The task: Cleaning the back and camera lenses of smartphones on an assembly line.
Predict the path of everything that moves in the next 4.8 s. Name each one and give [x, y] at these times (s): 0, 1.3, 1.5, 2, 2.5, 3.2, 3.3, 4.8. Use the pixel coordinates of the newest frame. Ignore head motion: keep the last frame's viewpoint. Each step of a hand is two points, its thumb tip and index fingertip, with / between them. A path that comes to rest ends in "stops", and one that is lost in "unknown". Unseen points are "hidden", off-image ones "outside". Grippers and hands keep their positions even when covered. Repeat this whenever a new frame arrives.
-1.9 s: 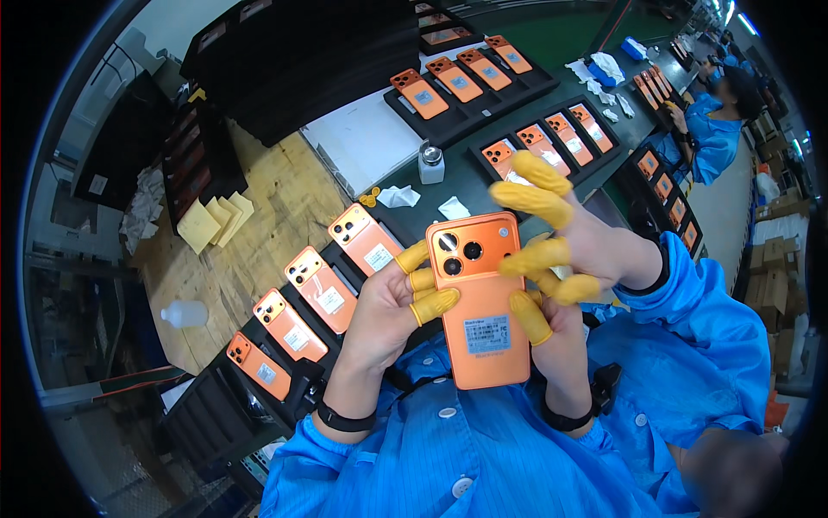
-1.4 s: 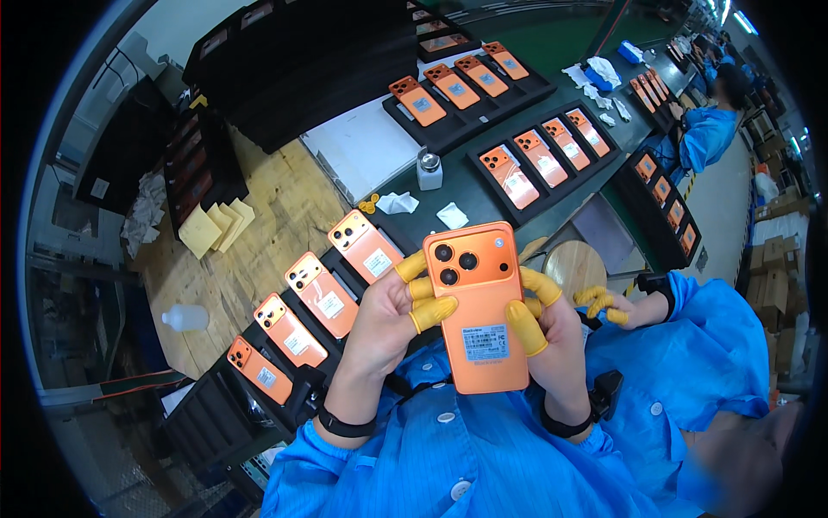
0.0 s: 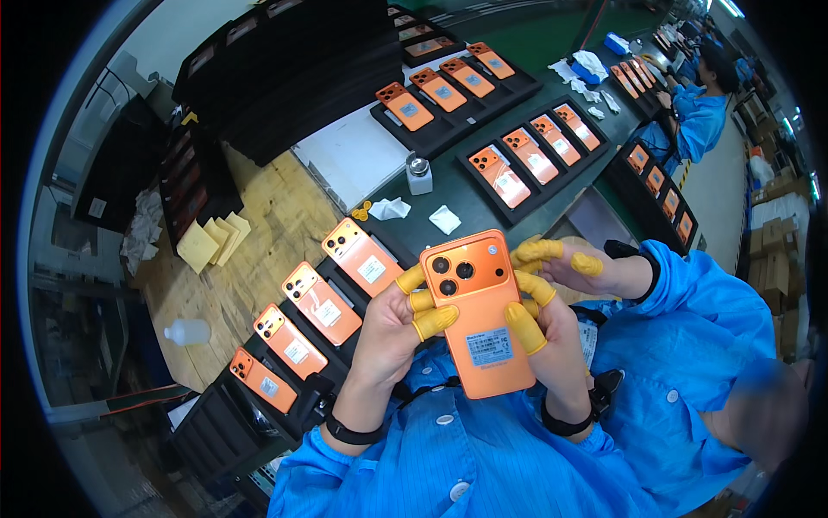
orange smartphone: [480, 315] [649, 238] outside stops
small crumpled white wipe: hidden hidden hidden [395, 291] [401, 302] [366, 309] [358, 318] [317, 339]
left hand: [451, 315]/[442, 260] [461, 271]/[454, 242] [434, 270]/[431, 249] [312, 301]/[315, 281] [343, 346]/[336, 331] [369, 316]/[360, 320] [360, 325]/[346, 327] [322, 337]/[310, 331]
right hand: [506, 310]/[503, 275] [643, 320]/[665, 308] [655, 385]/[667, 385] [469, 282]/[460, 265] [416, 307]/[410, 294] [367, 287]/[365, 287] [360, 291]/[361, 290] [346, 322]/[338, 311]

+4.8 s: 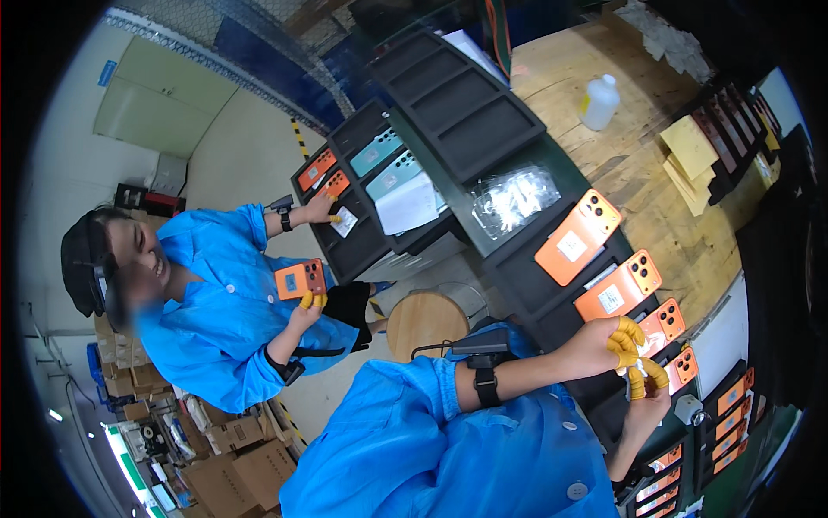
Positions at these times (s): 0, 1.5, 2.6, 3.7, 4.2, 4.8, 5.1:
small crumpled white wipe: [638, 366] [629, 469] [649, 445] [635, 418] [670, 423] stops
left hand: [633, 362]/[639, 345] [600, 443]/[610, 432] [620, 418]/[628, 414] [579, 406]/[578, 398] [579, 403]/[578, 394] [600, 432]/[603, 422] [603, 425]/[602, 417]
right hand: [630, 371]/[639, 362] [627, 454]/[632, 445] [632, 435]/[640, 432] [619, 418]/[630, 415] [617, 412]/[625, 401] [639, 390]/[643, 386] [675, 380]/[678, 376]

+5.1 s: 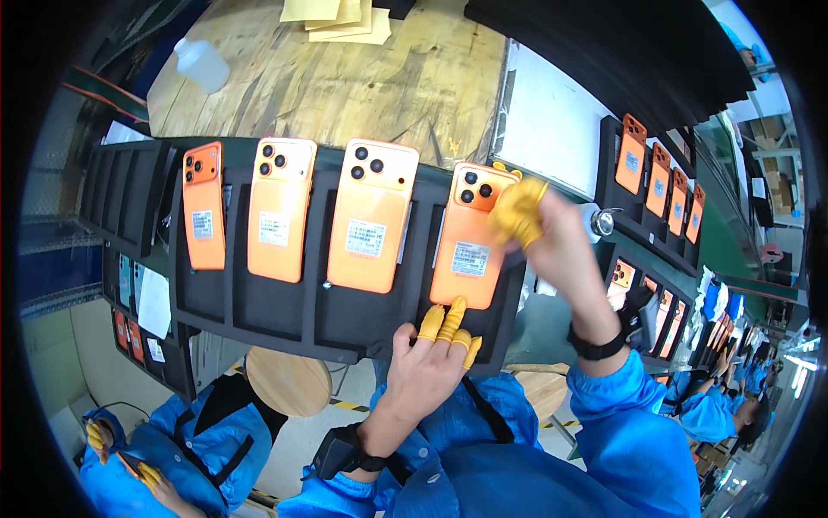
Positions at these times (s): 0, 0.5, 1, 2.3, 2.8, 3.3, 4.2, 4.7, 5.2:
clear protective film: [481, 223] [620, 96] [396, 403] hidden hidden [343, 419] [277, 381] [305, 330] [305, 329]
clear protective film: [367, 234] [367, 234] [367, 234] [368, 231] [448, 95] [276, 315] [261, 379] [291, 327] [295, 327]
clear protective film: [276, 227] [276, 227] [276, 227] [276, 227] [276, 227] [276, 227] [301, 207] [287, 220] [339, 82]
left hand: [472, 345]/[458, 339] [473, 340]/[459, 333] [417, 408]/[401, 385] [362, 365]/[363, 349] [369, 348]/[367, 332] [352, 404]/[321, 370] [289, 371]/[277, 357] [299, 335]/[296, 330] [298, 337]/[293, 326]
right hand: [506, 214]/[504, 206] [659, 85]/[656, 72] [416, 419]/[398, 376] [385, 278]/[382, 267] [487, 48]/[485, 38] [354, 387]/[347, 357] [291, 268]/[281, 259] [288, 236]/[288, 228] [339, 8]/[345, 17]

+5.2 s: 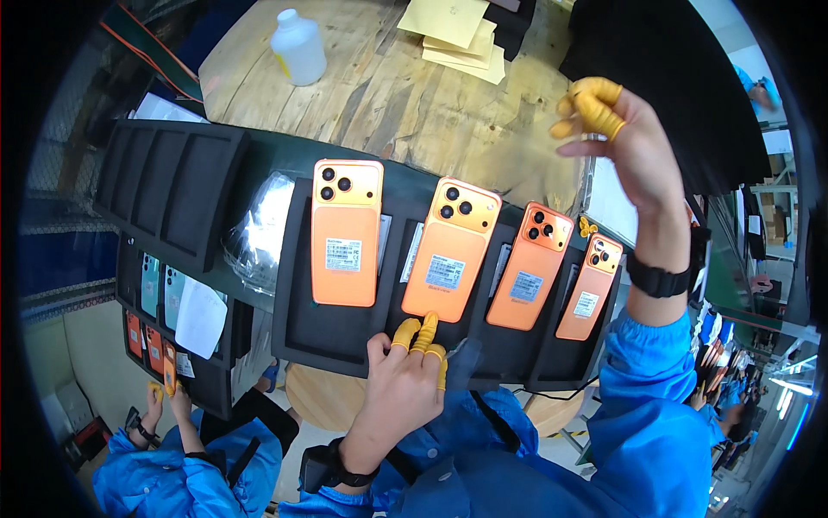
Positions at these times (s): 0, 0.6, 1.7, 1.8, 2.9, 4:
clear protective film: [462, 363] [496, 403] hidden hidden [388, 351] [427, 412]
clear protective film: [462, 363] [496, 403] hidden hidden [388, 351] [427, 412]
clear protective film: [533, 149] [484, 346] hidden hidden [382, 351] [432, 422]
clear protective film: [344, 253] [344, 253] [366, 222] [366, 224] [437, 62] [427, 410]
left hand: [438, 367]/[434, 358] [465, 406]/[450, 390] [371, 391]/[363, 379] [372, 387]/[364, 375] [367, 361]/[359, 349] [455, 460]/[450, 464]
right hand: [579, 98]/[564, 98] [507, 349]/[500, 324] [343, 288]/[339, 280] [344, 285]/[340, 278] outside [442, 408]/[440, 334]

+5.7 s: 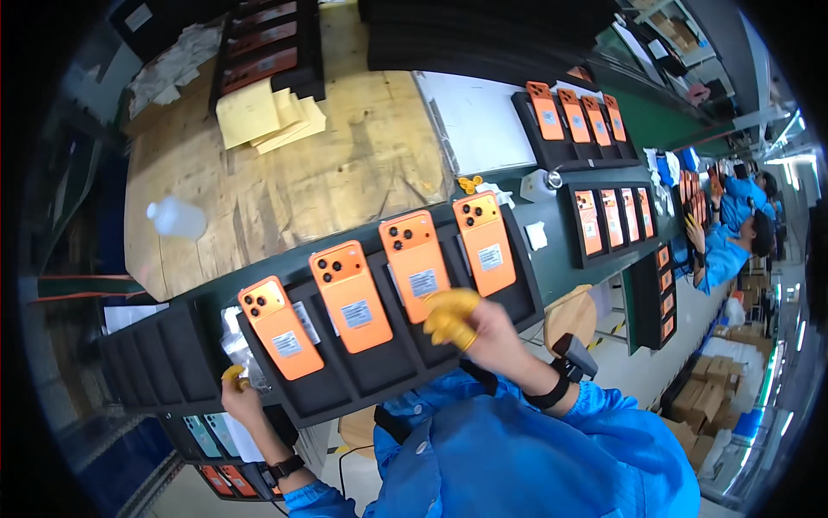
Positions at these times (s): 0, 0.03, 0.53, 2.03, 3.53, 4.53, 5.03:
left hand: [243, 379]/[239, 362] [239, 381]/[234, 364] [429, 355]/[437, 346] [499, 296]/[504, 291] [334, 369]/[331, 356] [304, 384]/[298, 369] [366, 371]/[370, 366]
right hand: [441, 325]/[427, 308] [465, 307]/[454, 288] [546, 242]/[547, 231] [494, 217]/[484, 194] [451, 214]/[442, 208] [520, 226]/[523, 213] [520, 263]/[529, 256]

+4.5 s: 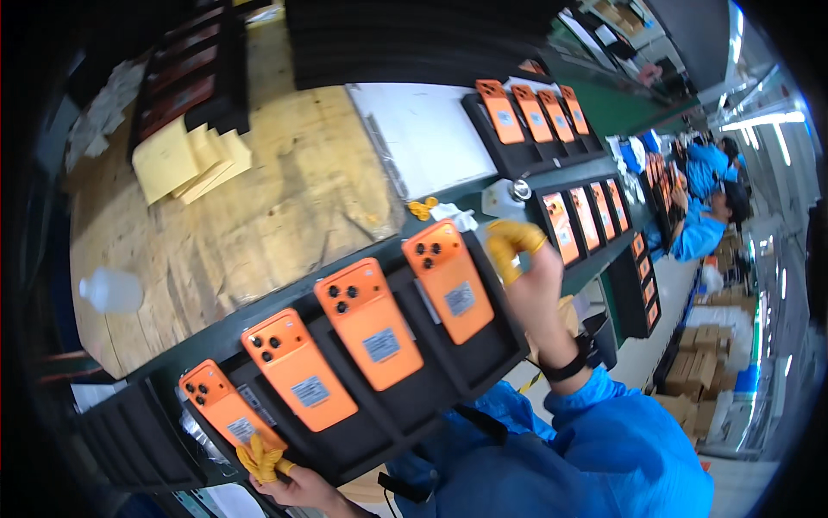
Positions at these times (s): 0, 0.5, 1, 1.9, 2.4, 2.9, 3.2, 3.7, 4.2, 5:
small crumpled white wipe: hidden [500, 280] [545, 302] [526, 192] [535, 197] [435, 265] [432, 270] [441, 250] [425, 243] [429, 258]
left hand: [272, 464]/[261, 450] [330, 455]/[333, 449] [509, 349]/[495, 336] [461, 363]/[460, 352] [485, 345]/[480, 329] [481, 335]/[479, 328] [482, 338]/[479, 327] [479, 337]/[482, 323] stops
right hand: [482, 257]/[485, 240] [487, 289]/[496, 279] [517, 310]/[509, 302] [525, 197]/[531, 191] [525, 205]/[527, 192] [453, 261]/[434, 247] [449, 263]/[434, 254] [451, 255]/[431, 243] [452, 251]/[429, 235] [449, 255]/[433, 243]

